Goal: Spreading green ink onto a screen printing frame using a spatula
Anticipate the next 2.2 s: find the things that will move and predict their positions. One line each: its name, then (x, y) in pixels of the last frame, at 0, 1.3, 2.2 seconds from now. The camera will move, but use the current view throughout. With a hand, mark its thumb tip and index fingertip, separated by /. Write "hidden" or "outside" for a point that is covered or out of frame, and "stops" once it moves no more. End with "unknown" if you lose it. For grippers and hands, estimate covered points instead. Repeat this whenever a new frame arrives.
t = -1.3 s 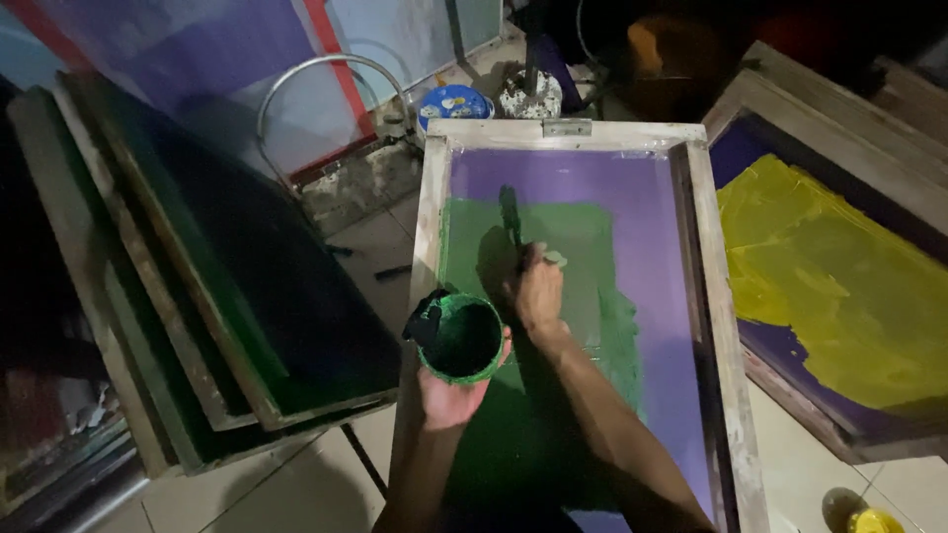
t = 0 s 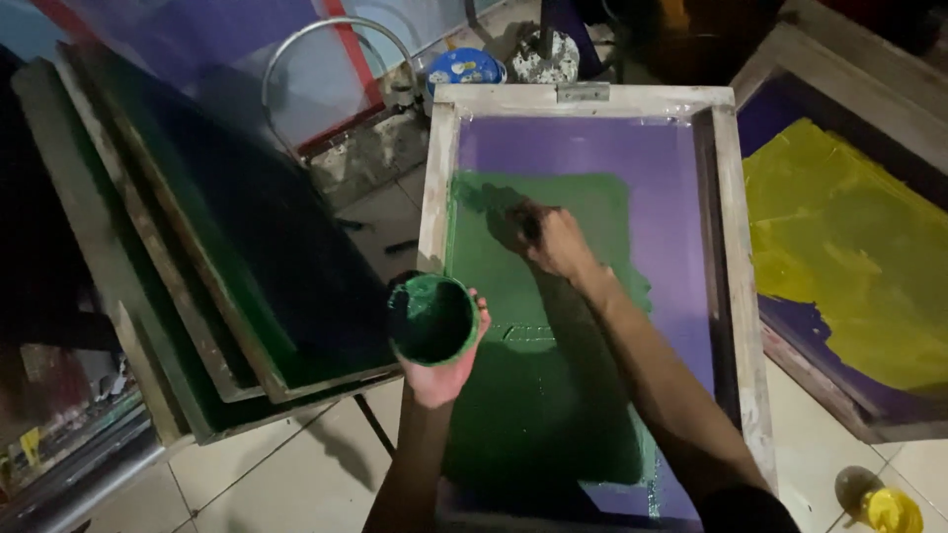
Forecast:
green ink cup: (434, 321) (395, 290) (528, 269)
ink-covered spatula: (511, 213) (516, 319) (641, 298)
left hand: (392, 325)/(448, 292) (383, 289)/(420, 265) (465, 284)/(510, 259)
right hand: (515, 232)/(526, 234) (531, 336)/(521, 313) (705, 353)/(696, 331)

